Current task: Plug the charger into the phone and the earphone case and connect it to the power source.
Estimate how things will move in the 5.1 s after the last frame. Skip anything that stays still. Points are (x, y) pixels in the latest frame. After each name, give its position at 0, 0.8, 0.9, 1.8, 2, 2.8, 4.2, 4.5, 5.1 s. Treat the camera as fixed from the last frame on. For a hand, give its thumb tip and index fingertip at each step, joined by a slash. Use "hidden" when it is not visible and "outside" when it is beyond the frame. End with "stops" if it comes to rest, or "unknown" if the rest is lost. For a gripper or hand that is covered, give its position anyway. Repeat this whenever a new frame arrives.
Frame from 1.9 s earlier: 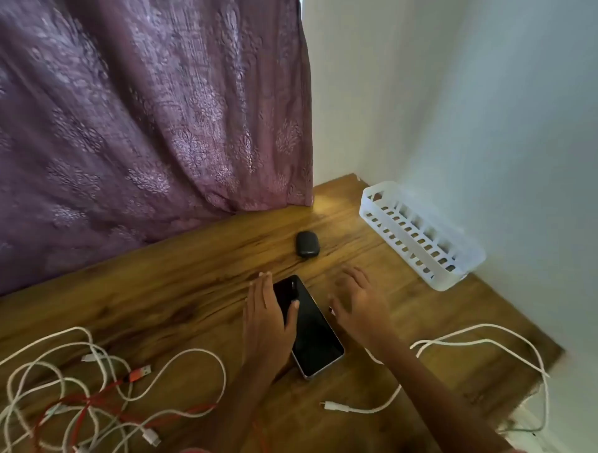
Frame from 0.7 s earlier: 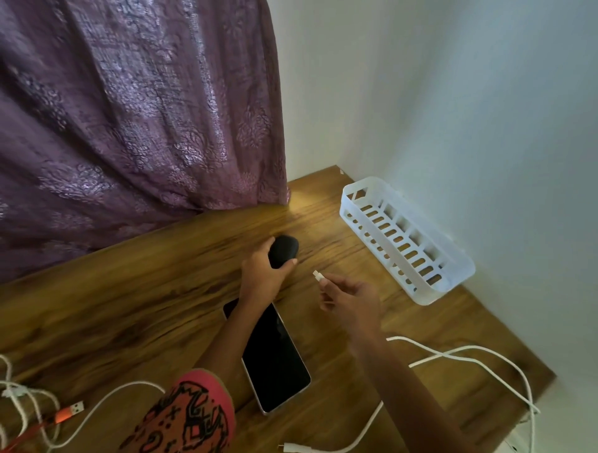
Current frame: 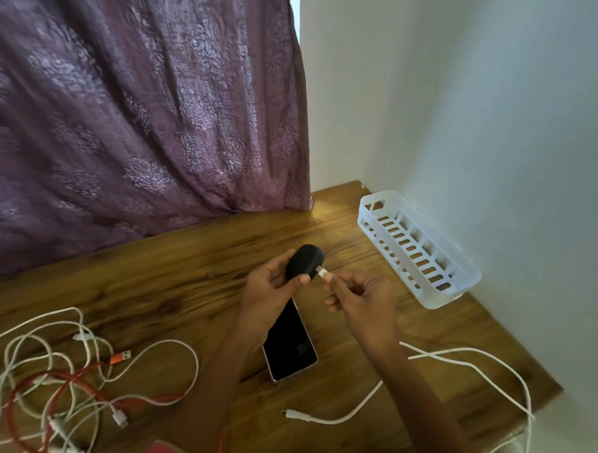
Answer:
black earphone case: (305, 262) (312, 272) (311, 276) (310, 280) stops
smartphone: (288, 340) (288, 340) (288, 340) (288, 340) (291, 330) (274, 331) (239, 261) (242, 239) (246, 237)
white charging cable: (444, 359) (458, 373) (457, 373) (432, 361) (429, 359) (418, 363) stops
white charging cable: (369, 397) (369, 397) (369, 397) (369, 397) (369, 397) (369, 397) (407, 376) (405, 381) (409, 385)
left hand: (308, 282)/(296, 250) (316, 294)/(304, 252) (317, 298)/(304, 256) (308, 290)/(296, 261) (280, 302)/(259, 280) (238, 306)/(274, 309) (189, 241)/(251, 235) (187, 218)/(250, 213) (194, 233)/(254, 217)
right hand: (327, 275)/(323, 278) (330, 285)/(327, 291) (329, 287)/(326, 294) (318, 298)/(327, 294) (306, 314)/(311, 314) (308, 325)/(299, 309) (291, 309)/(287, 301) (279, 303)/(274, 295) (277, 293)/(271, 287)

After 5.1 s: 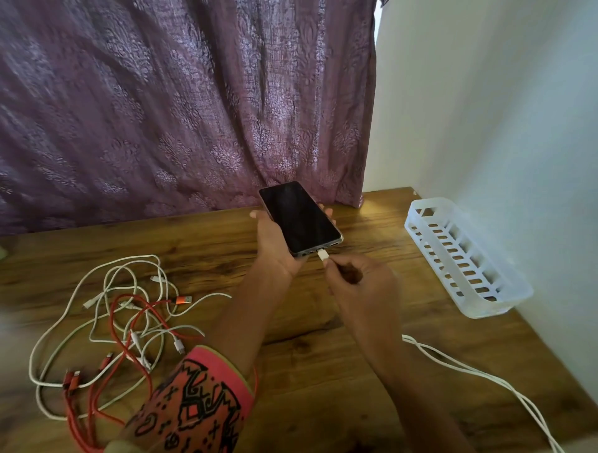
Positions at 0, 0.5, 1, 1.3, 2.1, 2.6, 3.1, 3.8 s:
smartphone: (300, 219) (301, 217) (306, 265) (305, 282) stops
white charging cable: (439, 361) (440, 366) (432, 360) (423, 356) (415, 360) stops
left hand: (262, 203)/(312, 198) (265, 206)/(311, 202) (279, 251)/(295, 261) (285, 273)/(291, 278) (291, 290)/(289, 281) (414, 402)/(407, 369) outside outside
right hand: (327, 259)/(323, 253) (325, 262)/(320, 261) (341, 293)/(337, 279) (335, 310)/(333, 297) (332, 307)/(331, 302) (416, 400)/(415, 373) outside outside

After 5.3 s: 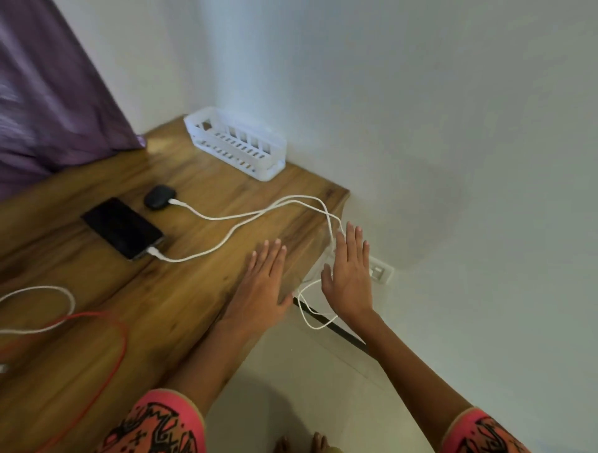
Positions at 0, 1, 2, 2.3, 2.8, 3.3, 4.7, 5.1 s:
smartphone: (122, 228) (122, 228) (120, 230) (97, 201) outside outside outside outside
white charging cable: (234, 229) (234, 229) (210, 266) (198, 251) (125, 184) (53, 108) (33, 106) (32, 106)
left hand: (292, 289)/(278, 243) (154, 254)/(98, 229) (90, 245)/(83, 233) (65, 215)/(60, 199) outside outside outside outside
right hand: (330, 268)/(338, 230) (156, 229)/(160, 200) (142, 214)/(122, 215) (121, 187)/(103, 183) (39, 62)/(5, 43) outside outside outside

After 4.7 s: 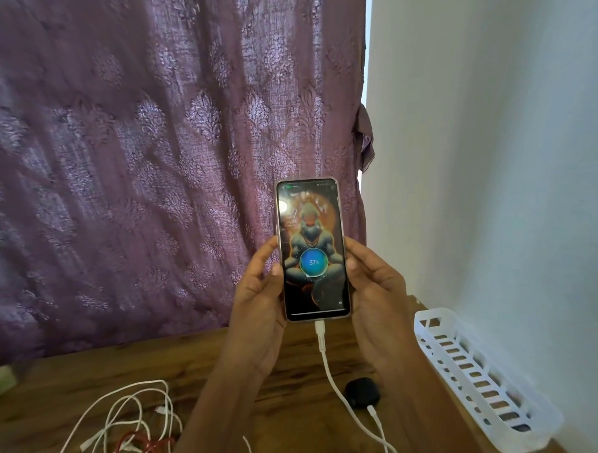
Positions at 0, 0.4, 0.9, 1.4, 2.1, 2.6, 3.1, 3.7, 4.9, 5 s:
black earphone case: (362, 392) (362, 392) (362, 392) (362, 392) (362, 392) (362, 392) (362, 392) (359, 385) (377, 278) (383, 258)
smartphone: (313, 249) (313, 253) (313, 266) (310, 299) (304, 373) (307, 403) (305, 406) (316, 413) stops
white charging cable: (381, 432) (381, 432) (381, 432) (381, 432) (381, 432) (381, 432) (381, 432) (381, 432) (426, 388) (440, 373)
white charging cable: (342, 399) (343, 405) (348, 428) (347, 446) outside outside outside outside stops
left hand: (283, 262)/(288, 232) (282, 265)/(285, 236) (282, 277)/(285, 250) (281, 306)/(288, 281) (283, 389)/(287, 366) (282, 425)/(280, 402) (280, 427)/(280, 407) (317, 407)/(310, 385) (361, 293)/(360, 252) (367, 278)/(365, 232)
right hand: (348, 257)/(338, 236) (347, 259)/(338, 239) (346, 270)/(337, 252) (341, 299)/(331, 282) (329, 380)/(320, 366) (335, 411)/(325, 399) (334, 418)/(321, 414) (354, 398)/(349, 383) (390, 293)/(389, 250) (394, 277)/(396, 234)

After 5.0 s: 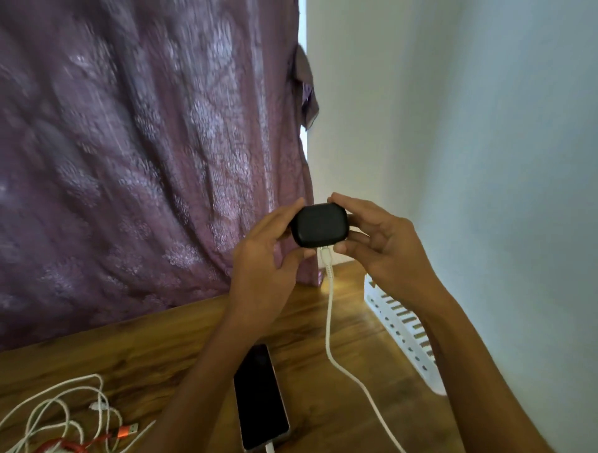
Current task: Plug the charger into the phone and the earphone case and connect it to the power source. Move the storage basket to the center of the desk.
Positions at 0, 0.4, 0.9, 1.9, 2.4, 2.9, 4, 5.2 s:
black earphone case: (320, 225) (332, 193) (330, 192) (308, 208) (302, 207) (305, 206) (304, 351) (302, 354)
white charging cable: (348, 374) (342, 380) (335, 412) (307, 409) (299, 393) (303, 377) (330, 451) outside
left hand: (305, 248)/(300, 197) (313, 231)/(306, 159) (310, 231)/(307, 155) (300, 244)/(287, 171) (298, 243)/(282, 172) (297, 241)/(283, 174) (301, 354)/(290, 328) (385, 335)/(375, 317)
right hand: (333, 245)/(333, 197) (342, 224)/(354, 161) (343, 225)/(363, 147) (326, 235)/(334, 168) (322, 234)/(328, 168) (325, 234)/(330, 167) (317, 364)/(312, 333) (431, 313)/(438, 306)

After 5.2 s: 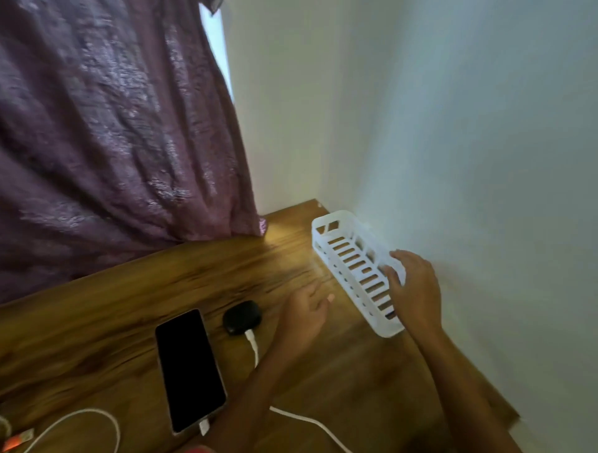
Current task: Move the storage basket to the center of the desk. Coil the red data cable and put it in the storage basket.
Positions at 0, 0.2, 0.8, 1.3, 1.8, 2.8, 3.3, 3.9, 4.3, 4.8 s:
white plastic storage basket: (362, 271) (367, 270) (367, 274) (244, 305) (59, 431) (63, 442) (61, 448) stops
red data cable: (11, 443) (11, 443) (11, 443) (11, 443) (11, 443) (11, 443) outside outside outside outside
left hand: (333, 291)/(322, 271) (364, 278)/(360, 273) (360, 279)/(353, 267) (222, 320)/(224, 291) (47, 435)/(65, 398) outside outside outside outside outside
right hand: (382, 262)/(390, 253) (399, 269)/(404, 259) (395, 270)/(401, 256) (281, 290)/(279, 270) (141, 385)/(142, 363) (79, 414)/(95, 378) outside outside outside outside

